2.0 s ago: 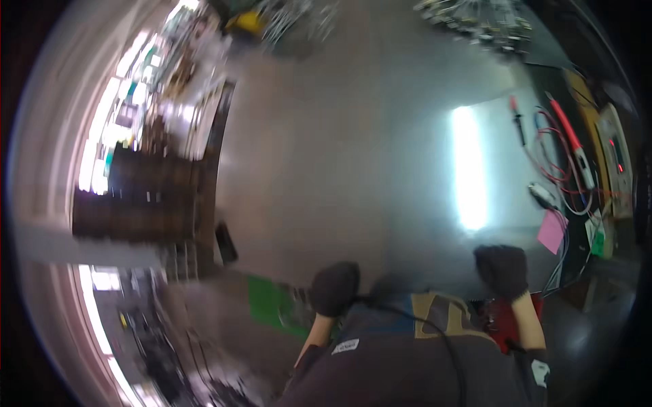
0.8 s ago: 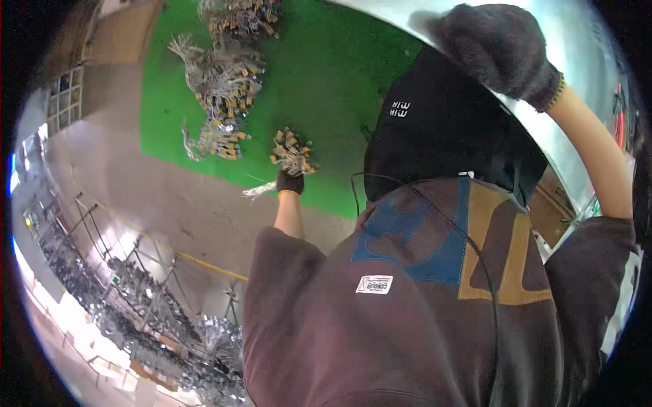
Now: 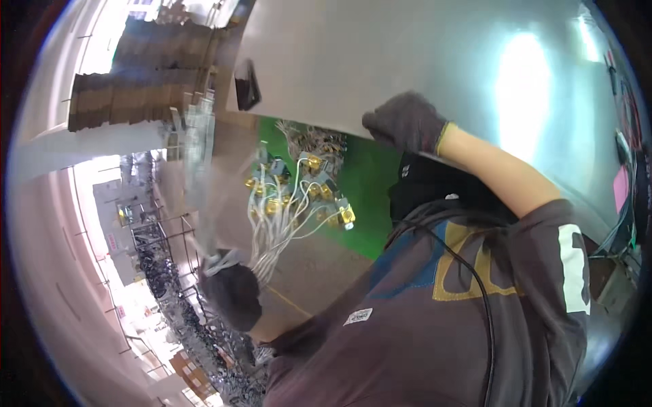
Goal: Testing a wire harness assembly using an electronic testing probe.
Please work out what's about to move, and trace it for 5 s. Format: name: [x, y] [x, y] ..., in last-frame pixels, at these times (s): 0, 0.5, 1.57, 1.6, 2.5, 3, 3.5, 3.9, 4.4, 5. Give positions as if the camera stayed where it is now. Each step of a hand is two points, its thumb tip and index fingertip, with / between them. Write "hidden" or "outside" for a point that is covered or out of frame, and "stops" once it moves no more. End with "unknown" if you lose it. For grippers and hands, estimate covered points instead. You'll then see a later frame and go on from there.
bundle of wired thermostat switches: [275, 236] [445, 44] [567, 85] [566, 85] [483, 33] [495, 35] [492, 53] [491, 78] [508, 47] [509, 41]
pink paper slip: [620, 189] [620, 189] [620, 189] [620, 189] [582, 197] hidden [633, 218] stops
left hand: [214, 264]/[220, 259] [300, 72]/[316, 80] [533, 147]/[528, 144] [531, 143]/[526, 140] outside outside [380, 12]/[378, 19] [403, 53]/[403, 58] outside/[417, 2] outside
right hand: [386, 135]/[382, 131] [528, 166]/[525, 163] [503, 130]/[505, 103] [509, 126]/[510, 98] [553, 223]/[572, 204] unknown

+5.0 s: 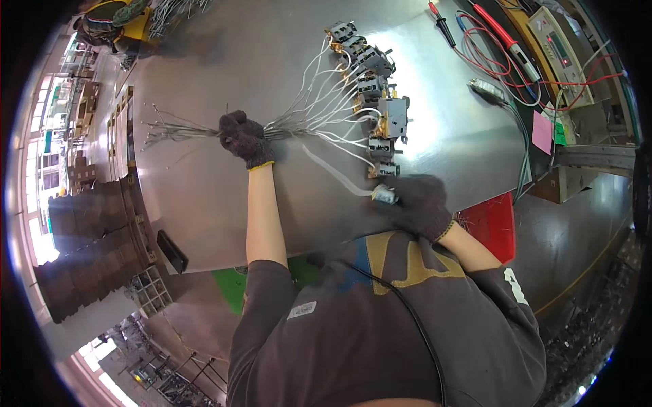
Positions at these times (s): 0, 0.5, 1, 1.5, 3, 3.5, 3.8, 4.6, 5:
bundle of wired thermostat switches: [316, 110] [315, 113] [315, 111] [312, 113] [310, 121] stops
left hand: [223, 115]/[239, 116] [226, 105]/[237, 109] [225, 99]/[232, 102] [222, 99]/[233, 103] [225, 96]/[237, 100] [222, 93]/[241, 95] stops
right hand: [373, 207]/[382, 185] [374, 194]/[371, 179] [381, 183]/[395, 138] [366, 173]/[380, 138] [388, 188]/[379, 161] [373, 174]/[379, 150] [393, 155]/[406, 138] [365, 161]/[382, 130] [366, 167]/[377, 139]

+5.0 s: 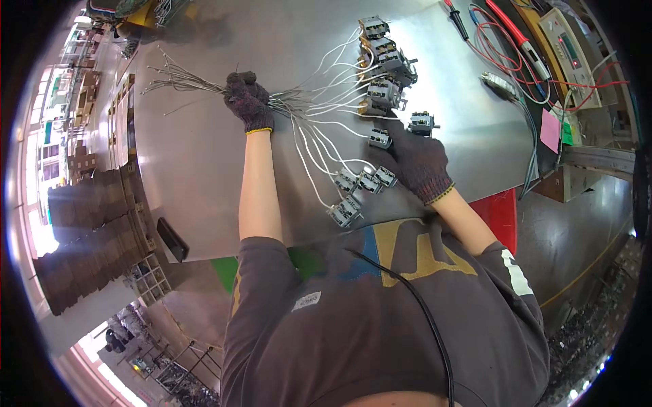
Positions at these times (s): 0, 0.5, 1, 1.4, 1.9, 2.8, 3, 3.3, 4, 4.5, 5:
bundle of wired thermostat switches: [318, 110] [318, 111] [314, 115] [313, 118] [313, 119] [316, 118] [315, 120] [311, 121] stops
left hand: [230, 71]/[248, 78] [235, 69]/[249, 75] [234, 66]/[251, 74] [233, 67]/[251, 74] [232, 68]/[250, 74] [232, 66]/[249, 71] [233, 66]/[250, 73] [232, 64]/[252, 70] [242, 62]/[253, 66] [244, 55]/[260, 62] [248, 53]/[260, 62]
right hand: [376, 155]/[387, 127] [424, 131]/[422, 122] [383, 136]/[388, 101] [364, 154]/[368, 117] [364, 140]/[372, 109] [395, 145]/[401, 117] [392, 167]/[394, 146] [357, 175]/[350, 141] [358, 203]/[342, 176] [330, 215]/[311, 199] [335, 224]/[319, 211]

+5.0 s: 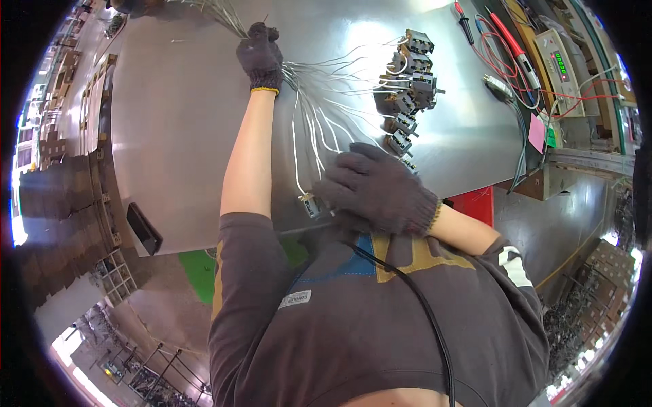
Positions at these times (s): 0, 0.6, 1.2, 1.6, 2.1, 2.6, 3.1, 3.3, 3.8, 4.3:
left hand: [259, 23]/[268, 34] [250, 28]/[266, 39] [246, 34]/[258, 39] [244, 29]/[262, 39] [249, 26]/[265, 38] [252, 23]/[268, 35] [253, 24]/[267, 35] [254, 27]/[262, 32] [253, 24]/[269, 36] [258, 21]/[271, 35]
right hand: [345, 207]/[331, 191] [404, 122]/[418, 101] [397, 147]/[408, 120] [401, 155]/[403, 139] [382, 128]/[385, 101] [415, 120]/[425, 91] [402, 114]/[409, 93] [406, 120]/[406, 96] [419, 129]/[411, 110] [379, 120]/[392, 83]

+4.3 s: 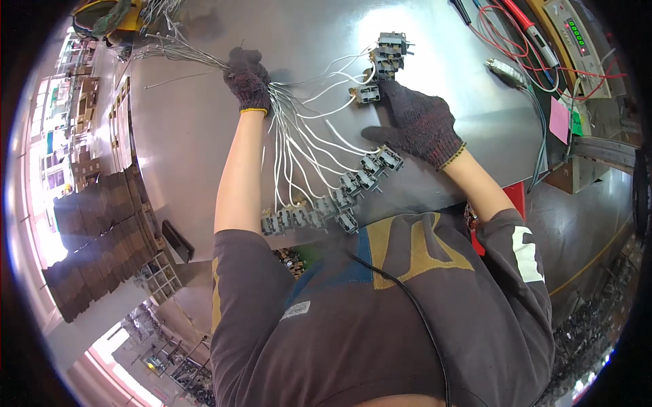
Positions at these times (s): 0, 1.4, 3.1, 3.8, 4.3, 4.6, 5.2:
left hand: [236, 48]/[253, 58] [239, 46]/[253, 58] [243, 46]/[256, 55] [247, 42]/[260, 52] [251, 36]/[265, 49] [251, 35]/[263, 47] [255, 34]/[269, 46]
right hand: [369, 130]/[380, 86] [395, 88]/[404, 26] [374, 81]/[390, 47] [404, 118]/[402, 98] [396, 136]/[401, 117] [434, 58]/[426, 47] [402, 102]/[395, 73]

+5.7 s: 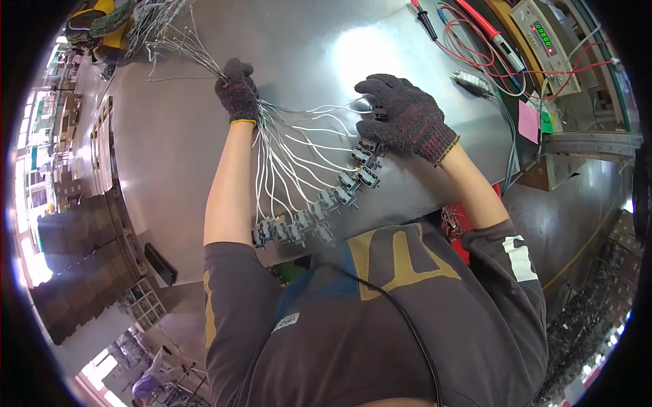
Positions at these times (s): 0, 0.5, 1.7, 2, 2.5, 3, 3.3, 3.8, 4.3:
white taped test connector: [472, 82] [472, 82] [474, 80] [450, 84] [410, 93] [410, 98] [412, 92] [422, 103] [419, 110]
left hand: [233, 60]/[245, 69] [236, 93]/[224, 81] [243, 172]/[232, 149] [348, 144]/[356, 86] [358, 153]/[366, 88] [360, 160]/[373, 92] [363, 150]/[379, 93] stops
right hand: [362, 126]/[362, 87] [408, 299]/[387, 274] [477, 85]/[486, 69] [448, 95]/[452, 81] [408, 108]/[422, 90] [409, 116]/[423, 92] [414, 110]/[420, 83] [424, 124]/[426, 89] [423, 128]/[424, 96]

